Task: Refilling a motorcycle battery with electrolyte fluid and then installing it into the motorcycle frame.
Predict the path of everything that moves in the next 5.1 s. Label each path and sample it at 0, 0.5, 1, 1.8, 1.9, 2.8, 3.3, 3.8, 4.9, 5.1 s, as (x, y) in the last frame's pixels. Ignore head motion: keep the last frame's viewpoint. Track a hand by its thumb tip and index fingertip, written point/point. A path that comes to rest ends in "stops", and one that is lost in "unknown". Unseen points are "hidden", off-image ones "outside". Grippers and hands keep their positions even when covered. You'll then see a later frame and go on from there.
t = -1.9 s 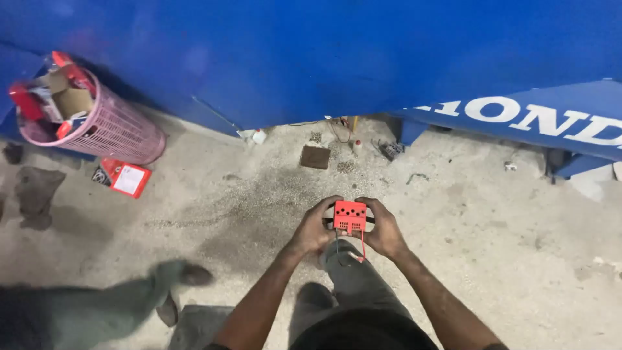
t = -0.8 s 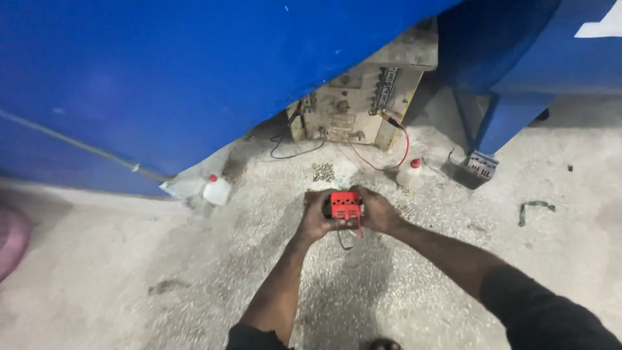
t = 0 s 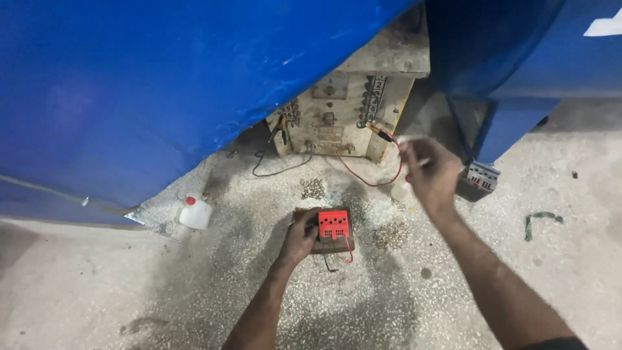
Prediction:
red-topped motorcycle battery: (333, 226) (334, 224) (335, 226) (334, 229) (333, 226) (342, 203) (352, 197) (347, 198) (362, 216) (368, 213)
translucent squeeze bottle with red nozzle: (401, 189) (401, 189) (407, 187) (378, 222) (380, 214) (413, 166) (431, 143) (428, 148) (389, 148) (389, 147)
left hand: (318, 231)/(320, 212) (330, 232)/(324, 210) (327, 254)/(319, 221) (342, 246)/(320, 219) (341, 247)/(319, 218) (301, 205)/(329, 189) (318, 204)/(320, 187) (307, 208)/(314, 185) (314, 218)/(334, 200) (319, 217)/(338, 197)
right hand: (404, 147)/(405, 151) (402, 43)/(418, 49) (398, 198)/(416, 171) (379, 239)/(382, 211) (385, 230)/(386, 205) (439, 159)/(422, 154) (455, 138)/(441, 139) (449, 147)/(447, 148) (361, 186)/(398, 132) (357, 178)/(392, 132)

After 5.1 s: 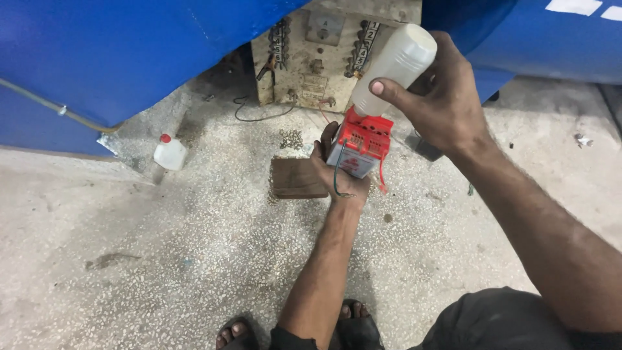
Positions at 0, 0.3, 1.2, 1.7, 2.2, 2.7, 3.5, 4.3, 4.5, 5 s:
red-topped motorcycle battery: (361, 143) (362, 144) (360, 142) (363, 144) (362, 144) (360, 144) (358, 143) (357, 144) (356, 144) (347, 152)
translucent squeeze bottle with red nozzle: (394, 72) (394, 73) (412, 81) (417, 93) (411, 89) (406, 87) (410, 92) (397, 93) (392, 94) (400, 106)
left hand: (316, 144)/(335, 127) (315, 145)/(336, 127) (315, 147)/(332, 128) (316, 147)/(335, 128) (315, 153)/(335, 129) (315, 148)/(332, 130) (312, 148)/(331, 128) (313, 147)/(331, 129) (311, 149)/(329, 130) (308, 151)/(327, 139)
right hand: (372, 87)/(405, 49) (371, 87)/(403, 47) (390, 81)/(427, 39) (394, 85)/(425, 52) (388, 86)/(422, 50) (383, 89)/(416, 54) (391, 90)/(423, 56) (376, 99)/(412, 61) (371, 106)/(406, 62) (385, 122)/(414, 76)

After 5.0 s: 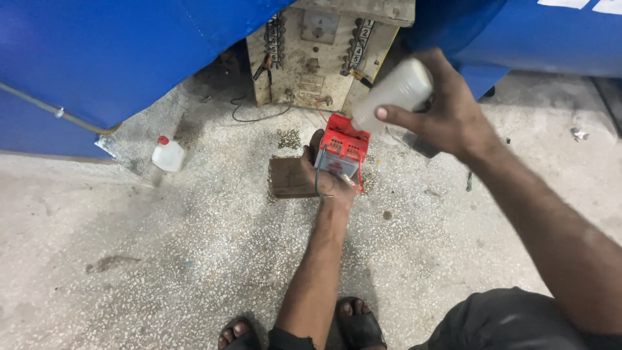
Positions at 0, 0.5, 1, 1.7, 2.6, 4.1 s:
red-topped motorcycle battery: (343, 148) (337, 163) (322, 155) (334, 148) (348, 181) (338, 169)
translucent squeeze bottle with red nozzle: (392, 95) (389, 177) (407, 91) stops
translucent squeeze bottle with red nozzle: hidden hidden hidden hidden (432, 139) (420, 126)
left hand: (305, 147)/(324, 135) (303, 164)/(313, 152) (290, 154)/(304, 144) (297, 150)/(308, 137) (314, 182)/(325, 179) (296, 169)/(312, 162)
right hand: (380, 115)/(408, 69) (383, 191)/(384, 162) (399, 13)/(406, 17) outside (470, 130)/(434, 133) (436, 119)/(424, 120)

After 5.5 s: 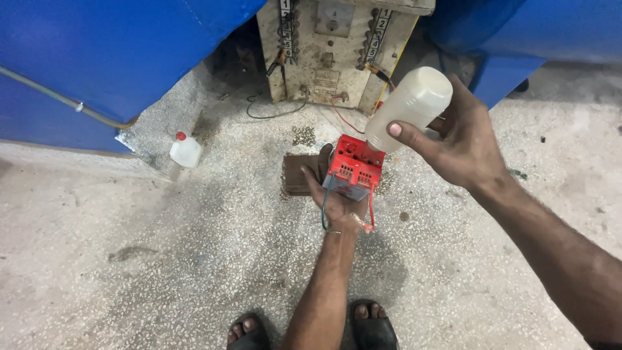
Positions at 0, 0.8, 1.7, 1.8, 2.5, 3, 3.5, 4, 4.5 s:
translucent squeeze bottle with red nozzle: (408, 110) (400, 108) (414, 109) (416, 107) (408, 114) (404, 116) (420, 105) (412, 114) (405, 116)
right hand: (391, 131)/(416, 86) (383, 132)/(406, 80) (395, 140)/(423, 77) (397, 139)/(423, 79) (390, 137)/(416, 87) (386, 141)/(408, 92) (401, 134)/(430, 80) (395, 132)/(416, 88) (390, 140)/(412, 91)

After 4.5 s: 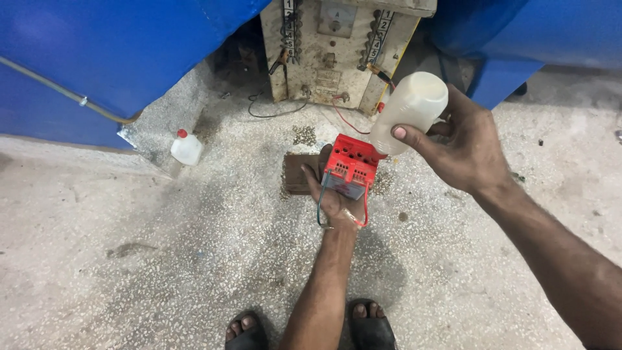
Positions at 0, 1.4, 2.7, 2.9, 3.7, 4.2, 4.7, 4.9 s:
red-topped motorcycle battery: (351, 165) (266, 193) (225, 207) (248, 202) (312, 194) stops
translucent squeeze bottle with red nozzle: (408, 114) (277, 147) (218, 178) stops
small white jug with red cap: (186, 148) (186, 148) (216, 147) (245, 139) (328, 126) (326, 126) (321, 124) (319, 124)
left hand: (301, 166)/(327, 152) (234, 190)/(245, 180) (195, 208)/(207, 197) (217, 199)/(231, 189) (279, 180)/(289, 178) (283, 183)/(295, 180) (280, 178)/(294, 173) (277, 179)/(294, 171)
right hand: (394, 135)/(416, 88) (274, 183)/(275, 180) (200, 153)/(221, 133) (231, 135)/(255, 128) (323, 130)/(345, 108) (324, 137)/(341, 109) (322, 136)/(336, 109) (321, 136)/(333, 107)

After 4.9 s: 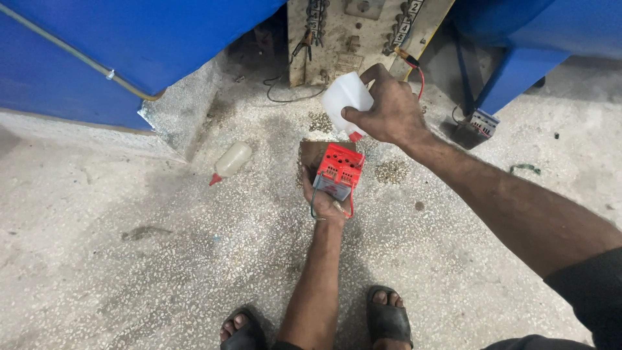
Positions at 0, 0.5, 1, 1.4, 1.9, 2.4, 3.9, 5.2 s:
red-topped motorcycle battery: (338, 171) (338, 170) (337, 170) (334, 170) (329, 170) (326, 175) (322, 163) (323, 149)
small white jug with red cap: (347, 103) (344, 101) (341, 101) (338, 102) (331, 103) (346, 120) (344, 141) hidden
left hand: (301, 158)/(319, 151) (302, 166)/(319, 147) (300, 166)/(322, 149) (299, 167)/(320, 148) (294, 167)/(314, 151) (295, 168)/(306, 160) (287, 152)/(311, 144) (277, 178)/(293, 180)
right hand: (351, 114)/(364, 84) (342, 114)/(362, 81) (341, 113)/(359, 80) (338, 114)/(358, 80) (330, 115)/(349, 80) (345, 110)/(361, 113) (331, 184)/(336, 145) (323, 162)/(344, 139)

